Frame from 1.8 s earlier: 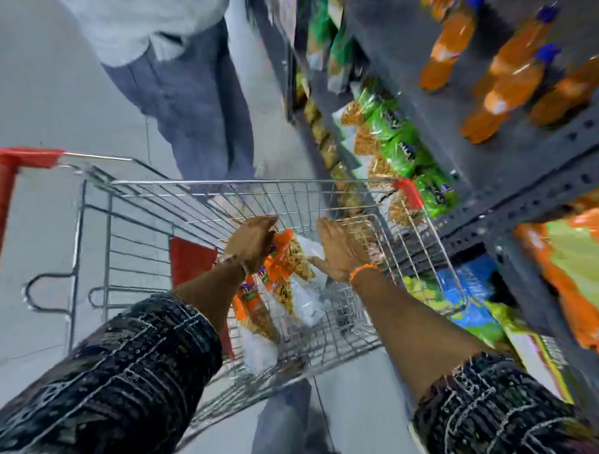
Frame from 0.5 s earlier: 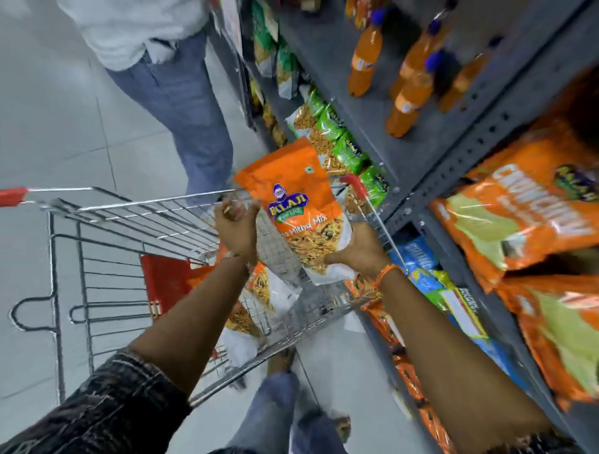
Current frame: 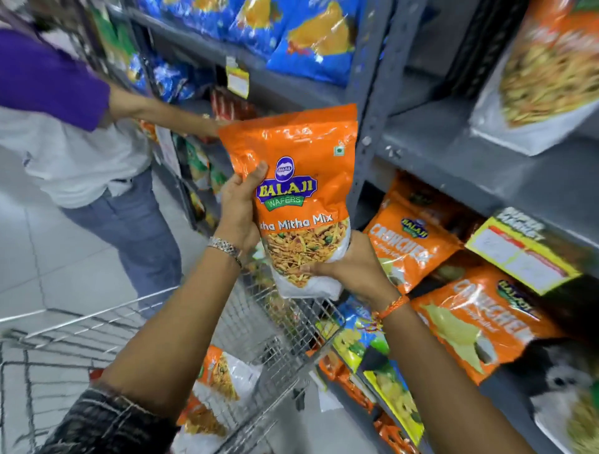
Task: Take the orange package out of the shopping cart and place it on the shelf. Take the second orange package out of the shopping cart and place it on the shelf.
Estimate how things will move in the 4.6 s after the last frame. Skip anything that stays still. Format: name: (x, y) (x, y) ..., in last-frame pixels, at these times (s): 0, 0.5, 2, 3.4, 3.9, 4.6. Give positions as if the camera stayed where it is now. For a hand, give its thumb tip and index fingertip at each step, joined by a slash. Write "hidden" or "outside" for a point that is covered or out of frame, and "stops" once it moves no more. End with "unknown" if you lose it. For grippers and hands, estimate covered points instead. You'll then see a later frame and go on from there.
orange Balaji Tikha Mitha Mix pouch: (295, 201) outside outside hidden hidden hidden
orange Balaji Tikha Mitha Mix pouch: (223, 373) hidden hidden (204, 356) (209, 357) (251, 278)
left hand: (276, 167)/(268, 168) outside outside (184, 343)/(197, 348) (182, 350)/(191, 362) (229, 270)/(228, 264)
right hand: (304, 269)/(312, 237) (521, 184)/(545, 141) outside (226, 377)/(239, 334) (231, 384)/(239, 359) (273, 328)/(272, 300)

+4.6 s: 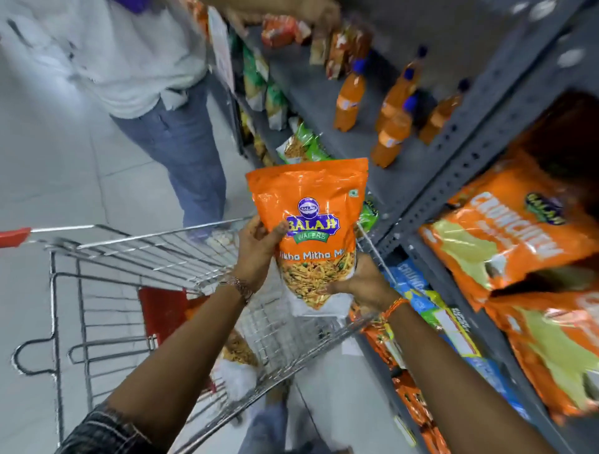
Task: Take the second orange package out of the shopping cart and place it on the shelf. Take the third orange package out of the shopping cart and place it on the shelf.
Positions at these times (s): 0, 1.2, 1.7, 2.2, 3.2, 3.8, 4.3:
orange Balaji Tikha Mitha Mix pouch: (234, 351) hidden hidden hidden (226, 342) (225, 342) (246, 293)

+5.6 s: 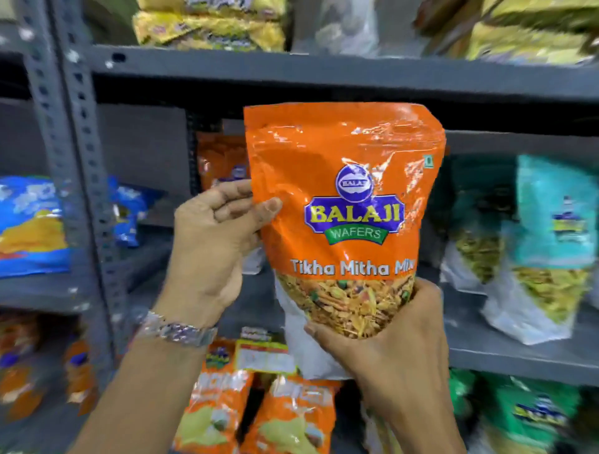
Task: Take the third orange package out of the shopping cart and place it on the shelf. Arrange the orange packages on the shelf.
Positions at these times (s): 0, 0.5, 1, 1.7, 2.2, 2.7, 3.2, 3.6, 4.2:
orange Balaji Tikha Mitha Mix pouch: (311, 221) (311, 221) (311, 221) (311, 221) (311, 221) (311, 221) (315, 223) (243, 222) (212, 221)
orange Balaji Tikha Mitha Mix pouch: (344, 239) (449, 236) (438, 236) stops
orange Balaji Tikha Mitha Mix pouch: (223, 168) (223, 168) (223, 168) (232, 202) (241, 204) (237, 202) (280, 198) stops
left hand: (281, 207)/(270, 191) (381, 192)/(384, 183) (369, 211)/(372, 194) (223, 239)/(213, 227) (235, 252)/(218, 226) (232, 249)/(215, 224) (306, 294)/(286, 242) (250, 291)/(222, 243) (220, 289)/(189, 238)

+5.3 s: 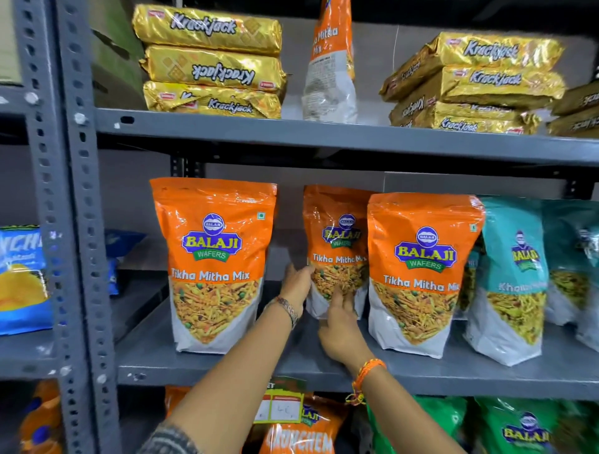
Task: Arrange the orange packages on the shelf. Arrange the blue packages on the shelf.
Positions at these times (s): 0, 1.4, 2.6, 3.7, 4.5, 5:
orange Balaji Tikha Mitha Mix pouch: (421, 271) (421, 271) (362, 270) (356, 269) stops
teal Balaji Khatta Mitha Mix pouch: (510, 279) (510, 279) (510, 279) (510, 279) (494, 277) (502, 273)
left hand: (315, 268)/(308, 268) (404, 316)/(374, 279) (369, 340)/(324, 298) (548, 347)/(481, 292) (518, 337)/(478, 292) (511, 330)/(473, 289)
right hand: (325, 324)/(341, 285) (422, 333)/(447, 302) (408, 229)/(400, 232) (544, 311)/(552, 299) (505, 330)/(528, 294) (499, 323)/(526, 296)

